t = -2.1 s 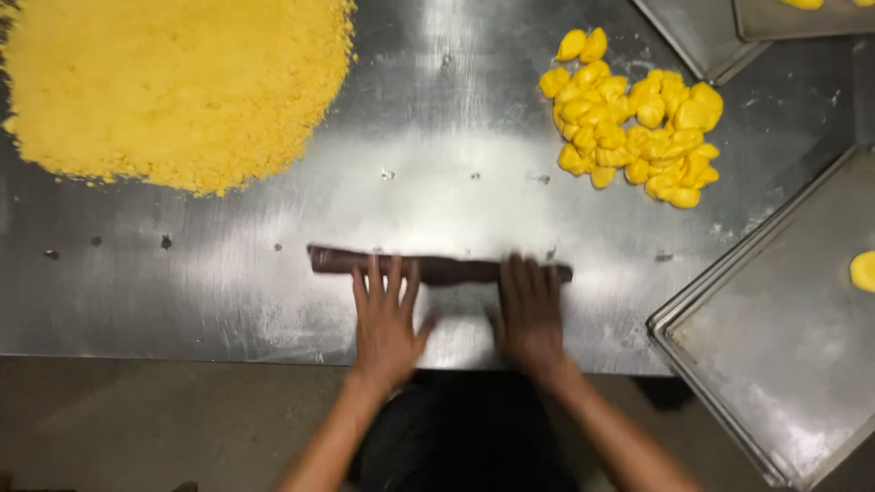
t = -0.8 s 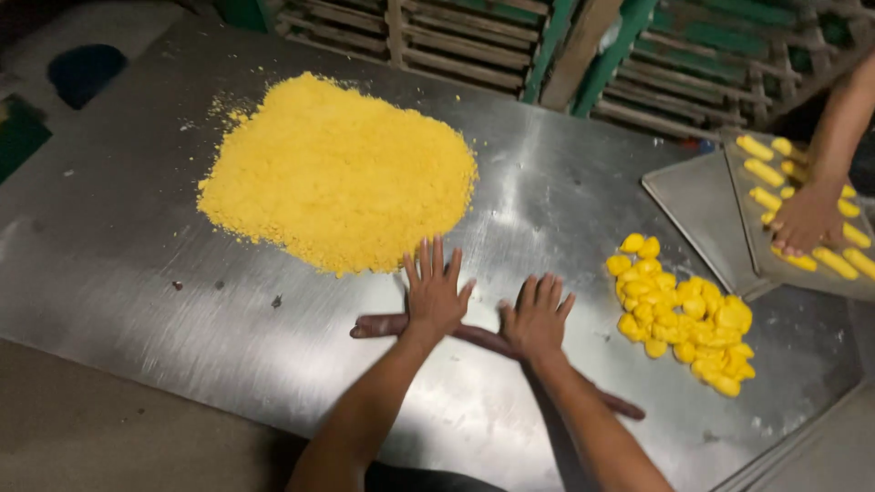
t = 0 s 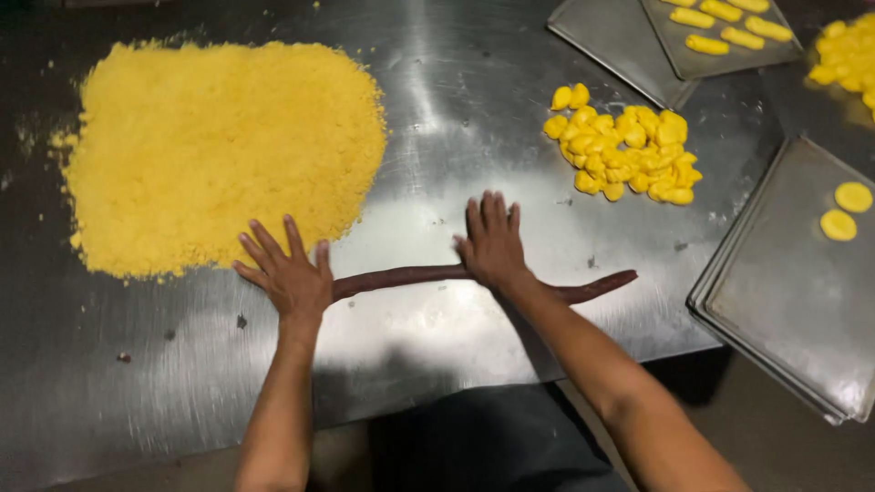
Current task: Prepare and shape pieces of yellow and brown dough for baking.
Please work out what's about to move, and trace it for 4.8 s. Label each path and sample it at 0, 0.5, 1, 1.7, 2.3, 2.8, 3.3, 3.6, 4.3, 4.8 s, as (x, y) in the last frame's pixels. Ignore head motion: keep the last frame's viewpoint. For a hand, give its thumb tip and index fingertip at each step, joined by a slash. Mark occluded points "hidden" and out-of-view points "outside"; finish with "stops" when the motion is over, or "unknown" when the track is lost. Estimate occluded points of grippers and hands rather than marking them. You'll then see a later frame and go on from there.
brown dough rope: (451, 272) (457, 309) (438, 280) (442, 273) stops
left hand: (324, 244)/(286, 218) (455, 377)/(423, 340) (560, 262)/(544, 229) (593, 259)/(578, 238) (624, 275)/(622, 268) (544, 285)/(545, 280) (561, 304)/(565, 301) (600, 303)/(602, 301) (697, 281)/(671, 232) (655, 239)/(647, 212)
right hand: (457, 238)/(474, 200) (558, 337)/(549, 302) (579, 291)/(566, 252) (664, 161)/(663, 147) (705, 189)/(705, 181) (740, 137)/(742, 137) (767, 161)/(765, 160) (717, 177)/(734, 163) (742, 263)/(734, 259) (684, 177)/(683, 144)

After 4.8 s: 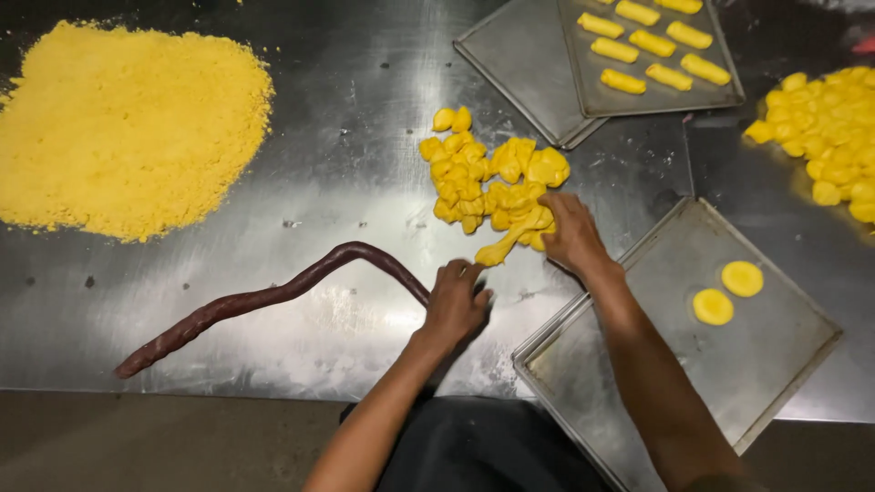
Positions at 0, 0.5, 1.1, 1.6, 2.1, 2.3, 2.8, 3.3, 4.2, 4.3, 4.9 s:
yellow dough piece: hidden (542, 212) (501, 124) (409, 310) (351, 332) (353, 316) (408, 320) (435, 320) (488, 332) (492, 334) (506, 333)
left hand: (487, 295)/(483, 265) (615, 238)/(613, 205) (486, 120)/(484, 120) (385, 305)/(399, 303) (353, 336)/(360, 314) (359, 315)/(364, 301) (398, 352)/(422, 316) (427, 315)/(435, 301) (421, 334)/(418, 309) (410, 332)/(410, 316) (393, 297)/(406, 284)
right hand: (547, 232)/(544, 196) (623, 236)/(628, 218) (620, 283)/(620, 270) (460, 332)/(468, 308) (437, 308)/(441, 298) (450, 306)/(453, 301) (415, 348)/(421, 328) (433, 343)/(437, 302) (485, 335)/(485, 326) (497, 333)/(499, 325) (498, 272)/(535, 249)

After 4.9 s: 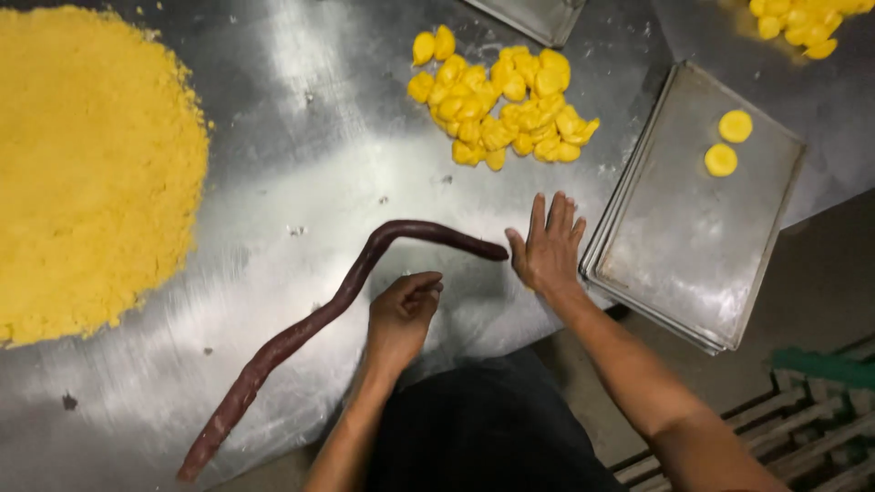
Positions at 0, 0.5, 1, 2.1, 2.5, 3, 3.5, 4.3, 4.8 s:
brown dough rope: (332, 309) (332, 309) (332, 309) (329, 305) (329, 306) (339, 290) stops
yellow dough piece: (528, 281) (535, 281) (733, 215) (722, 197) stops
yellow dough piece: hidden (437, 75) (512, 200) (403, 324) (451, 264) (550, 281) (545, 264) (547, 243) (548, 271)
left hand: (434, 293)/(438, 274) (463, 103)/(462, 80) (513, 203)/(507, 194) (406, 325)/(405, 312) (474, 304)/(450, 258) (564, 286)/(556, 270) (556, 281)/(563, 263) (443, 276)/(447, 250) (494, 196)/(490, 176)
right hand: (513, 229)/(543, 195) (555, 295)/(548, 274) (742, 227)/(758, 207) (497, 256)/(505, 248) (506, 274)/(504, 267) (570, 279)/(553, 266) (557, 271)/(552, 253) (546, 197)/(575, 171) (541, 218)/(576, 185)

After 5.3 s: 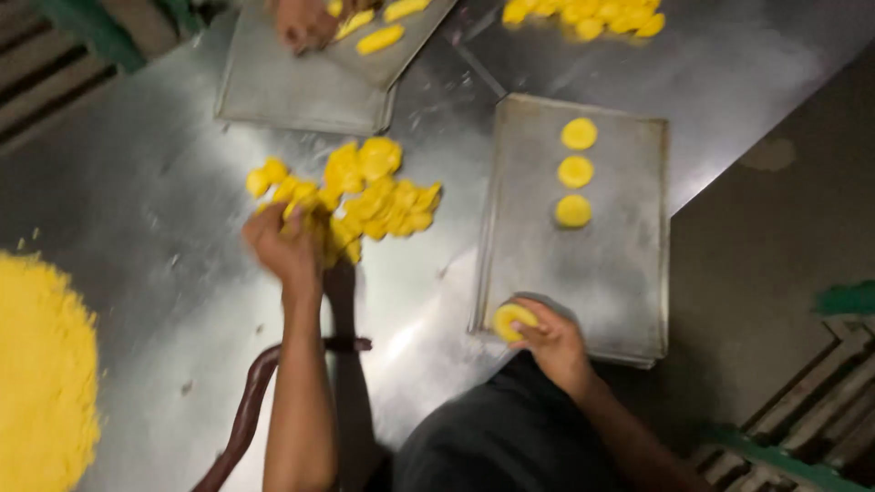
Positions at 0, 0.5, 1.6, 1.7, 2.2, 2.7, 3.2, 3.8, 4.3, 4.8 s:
brown dough rope: (246, 417) (246, 417) (220, 477) stops
yellow dough piece: (514, 323) (565, 241) (561, 249) stops
yellow dough piece: (293, 213) (354, 344) (274, 426) (277, 411) (392, 376) (420, 365) (380, 373) (406, 350) (419, 360) (495, 349)
left hand: (298, 211)/(284, 206) (356, 347)/(347, 344) (263, 432)/(270, 419) (278, 435)/(266, 410) (402, 397)/(388, 368) (415, 387)/(405, 371) (361, 415)/(344, 375) (311, 417)/(314, 394) (324, 358)/(327, 342) (338, 232)/(334, 229)
right hand: (516, 323)/(513, 302) (560, 265)/(564, 236) (342, 358)/(334, 355) (347, 367)/(338, 363) (404, 381)/(384, 350) (418, 371)/(401, 364) (387, 376)/(372, 367) (409, 344)/(402, 336) (388, 304)/(395, 264) (505, 349)/(499, 321)

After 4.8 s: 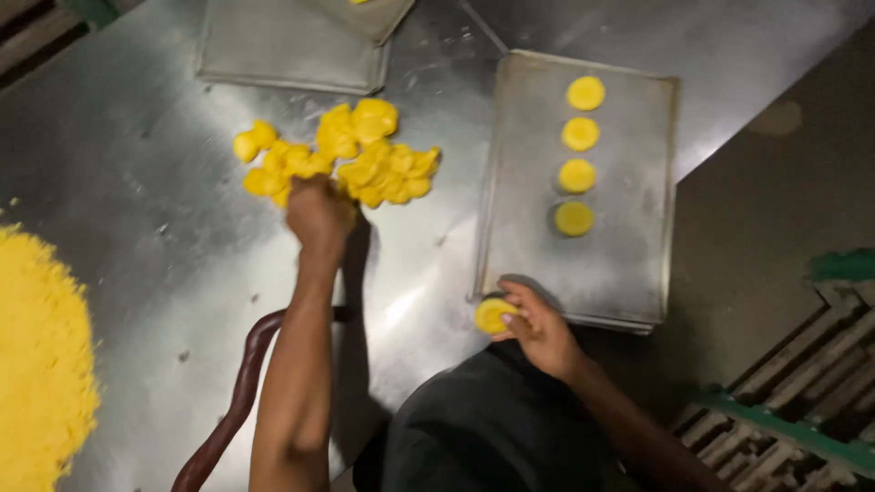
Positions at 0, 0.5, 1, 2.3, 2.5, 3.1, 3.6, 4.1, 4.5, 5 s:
yellow dough piece: (495, 316) (557, 266) (564, 253) stops
yellow dough piece: hidden (287, 311) (241, 466) (416, 336) (420, 332) (393, 321) (400, 294) (399, 306) (428, 313) (639, 136)
left hand: (335, 193)/(332, 190) (292, 315)/(285, 305) (238, 480)/(222, 469) (415, 339)/(406, 320) (418, 341)/(408, 321) (401, 368)/(371, 319) (310, 364)/(305, 332) (281, 362)/(280, 342) (324, 200)/(301, 178) (419, 263)/(409, 258)
right hand: (506, 316)/(500, 288) (547, 293)/(558, 264) (330, 338)/(326, 316) (425, 337)/(411, 325) (437, 348)/(408, 321) (398, 339)/(386, 332) (403, 298)/(395, 285) (363, 266)/(375, 227) (435, 317)/(426, 302) (633, 143)/(646, 122)

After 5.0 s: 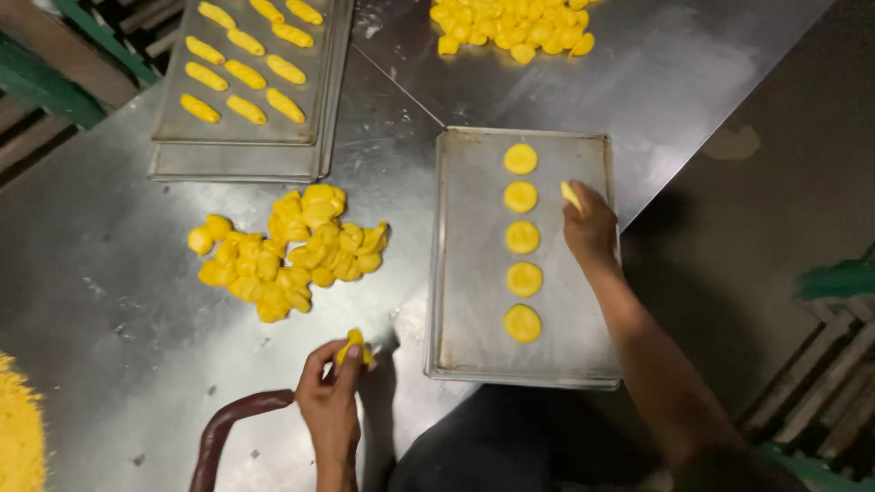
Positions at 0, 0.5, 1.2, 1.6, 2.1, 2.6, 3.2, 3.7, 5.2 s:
brown dough rope: (212, 440) (212, 440) outside outside stops
yellow dough piece: (571, 195) (555, 149) (561, 154) stops
yellow dough piece: (354, 348) (293, 438) outside outside (232, 485) (305, 429) (329, 428) (300, 414) (518, 282)
small brown dough piece: hidden hidden hidden hidden (268, 435) (315, 422) (325, 427) hidden hidden
left hand: (354, 351)/(346, 344) (289, 443)/(263, 434) outside outside outside/(226, 469) (318, 450)/(297, 418) (335, 442)/(320, 425) (297, 480)/(274, 418) (241, 298)/(237, 284)
right hand: (565, 203)/(573, 184) (560, 170)/(565, 142) (242, 419)/(237, 407) (284, 449)/(275, 445) (277, 444)/(260, 434) (328, 417)/(320, 402) (352, 412)/(333, 403) (323, 415)/(312, 406) (538, 287)/(526, 276)

